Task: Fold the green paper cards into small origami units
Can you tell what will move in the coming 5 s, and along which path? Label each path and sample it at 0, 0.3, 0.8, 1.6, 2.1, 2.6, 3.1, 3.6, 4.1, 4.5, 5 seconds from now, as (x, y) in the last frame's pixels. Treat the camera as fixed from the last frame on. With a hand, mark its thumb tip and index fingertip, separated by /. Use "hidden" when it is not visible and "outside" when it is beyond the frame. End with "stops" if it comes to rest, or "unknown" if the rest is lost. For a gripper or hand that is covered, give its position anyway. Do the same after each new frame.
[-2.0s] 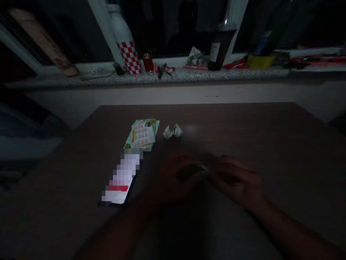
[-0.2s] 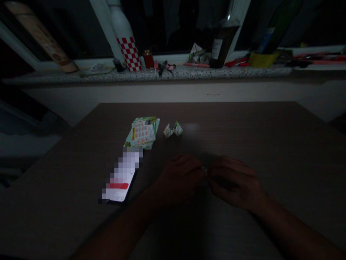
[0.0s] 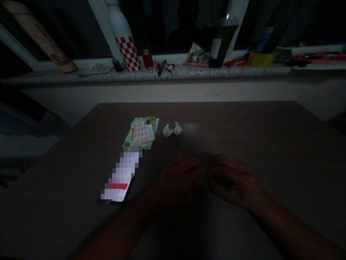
folded green paper card: (205, 173) (201, 173) (194, 161) (200, 165) (200, 155) (200, 164) (203, 172) (202, 175) (203, 171) (205, 172) (204, 168)
left hand: (201, 177)/(203, 177) (196, 170)/(199, 170) (185, 155)/(186, 156) (195, 159)/(197, 166) (194, 159)/(194, 171) (194, 164)/(189, 156) (200, 172)/(200, 170) (200, 170)/(200, 170) (201, 173)/(202, 170) (202, 174)/(206, 173) (199, 171)/(204, 171)
right hand: (209, 179)/(207, 178) (208, 176)/(206, 176) (209, 167)/(205, 160) (204, 169)/(201, 168) (210, 159)/(210, 166) (210, 168)/(207, 167) (208, 171)/(205, 170) (209, 170)/(206, 171) (208, 173)/(205, 174) (207, 173)/(206, 176) (205, 168)/(205, 172)

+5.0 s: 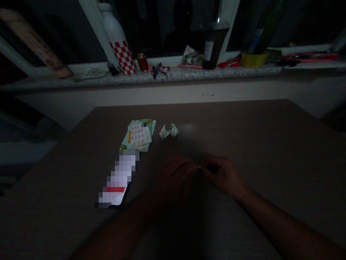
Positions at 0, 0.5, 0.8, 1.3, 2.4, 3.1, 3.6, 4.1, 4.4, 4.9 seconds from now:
folded green paper card: (200, 168) (198, 167) (201, 171) (202, 170) (201, 168) (199, 164) (197, 163) (198, 161) (201, 166) (199, 169)
left hand: (194, 172)/(198, 171) (192, 166)/(193, 165) (199, 174)/(201, 174) (200, 173)/(201, 173) (198, 171)/(200, 170) (190, 166)/(189, 161) (190, 165)/(192, 164) (192, 174)/(192, 176) (194, 183)/(198, 181) (192, 186)/(199, 183)
right hand: (201, 168)/(201, 172) (206, 165)/(205, 165) (205, 174)/(205, 175) (203, 174)/(205, 176) (203, 171)/(202, 172) (209, 167)/(210, 169) (208, 165)/(209, 168) (204, 164)/(207, 164) (205, 162)/(206, 158) (206, 173)/(197, 166)

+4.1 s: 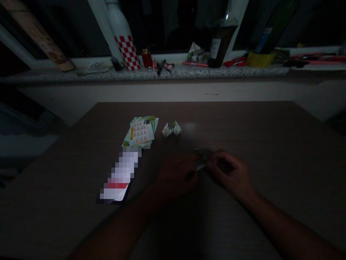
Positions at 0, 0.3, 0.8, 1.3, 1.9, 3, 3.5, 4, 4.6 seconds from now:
folded green paper card: (202, 160) (205, 165) (202, 168) (202, 167) stops
left hand: (196, 173)/(196, 175) (197, 182)/(201, 180) (195, 185)/(202, 182) (194, 183)/(199, 180) (194, 172)/(190, 173) (194, 170)/(189, 170) (194, 169)/(190, 169) (193, 169)/(189, 169) (197, 169)/(190, 169)
right hand: (208, 163)/(211, 164) (209, 161)/(209, 157) (209, 172)/(200, 165) (208, 175)/(199, 167) (207, 174)/(202, 171) (206, 173)/(201, 171) (206, 173)/(201, 169) (207, 174)/(195, 167) (206, 175)/(195, 166)

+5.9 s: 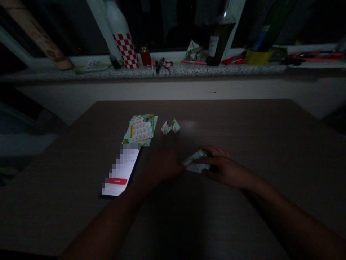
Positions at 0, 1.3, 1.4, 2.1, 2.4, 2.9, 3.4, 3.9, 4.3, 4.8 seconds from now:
left hand: (185, 166)/(176, 167) (194, 165)/(193, 166) (196, 166)/(195, 167) (200, 169)/(199, 170) (199, 168)/(197, 170) (183, 159)/(184, 160) (200, 166)/(196, 156) (196, 161)/(194, 158) (197, 161)/(196, 160) (191, 157)/(199, 161)
right hand: (205, 171)/(194, 162) (208, 166)/(206, 165) (209, 167)/(207, 167) (205, 173)/(204, 173) (205, 173)/(205, 173) (215, 163)/(215, 167) (213, 159)/(213, 161) (209, 166)/(203, 160) (203, 174)/(200, 166) (205, 168)/(205, 171)

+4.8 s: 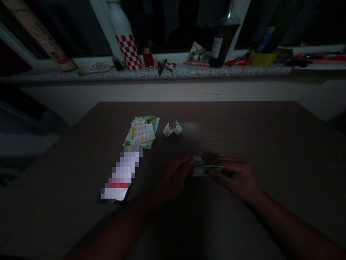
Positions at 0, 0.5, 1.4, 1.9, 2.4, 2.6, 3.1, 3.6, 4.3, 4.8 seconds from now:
folded green paper card: (202, 168) (200, 176) (201, 173) (203, 166) (193, 166) (193, 167) (194, 165) (205, 167) (206, 171) (206, 171)
left hand: (194, 161)/(202, 165) (200, 166)/(199, 163) (195, 167)/(198, 166) (183, 155)/(184, 150) (192, 153)/(194, 155) (192, 154)/(193, 154) (195, 159)/(196, 158) (202, 164)/(206, 166) (201, 165)/(206, 173) (202, 165)/(208, 174)
right hand: (208, 173)/(209, 176) (228, 180)/(209, 176) (207, 176)/(205, 177) (212, 170)/(212, 173) (204, 180)/(203, 160) (203, 185)/(197, 171) (203, 178)/(200, 175) (208, 169)/(207, 170) (208, 168)/(209, 173) (208, 168)/(210, 173)

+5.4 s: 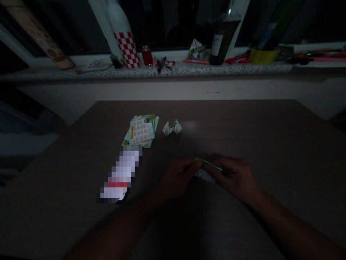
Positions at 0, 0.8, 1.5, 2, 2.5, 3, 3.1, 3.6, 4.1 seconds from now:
folded green paper card: (206, 170) (206, 170) (207, 166) (201, 162) (198, 160) (205, 164) stops
left hand: (202, 163)/(207, 172) (202, 164)/(206, 173) (201, 162)/(212, 157) (196, 157)/(199, 164) (193, 154)/(196, 161) (200, 159)/(202, 168) (200, 159)/(203, 169) (205, 169)/(204, 171) (204, 170)/(197, 181)
right hand: (208, 167)/(209, 171) (207, 167)/(209, 172) (203, 169)/(201, 172) (201, 169)/(199, 171) (203, 167)/(206, 177) (202, 167)/(199, 169) (203, 168)/(201, 171) (205, 167)/(204, 171) (206, 167)/(205, 172)

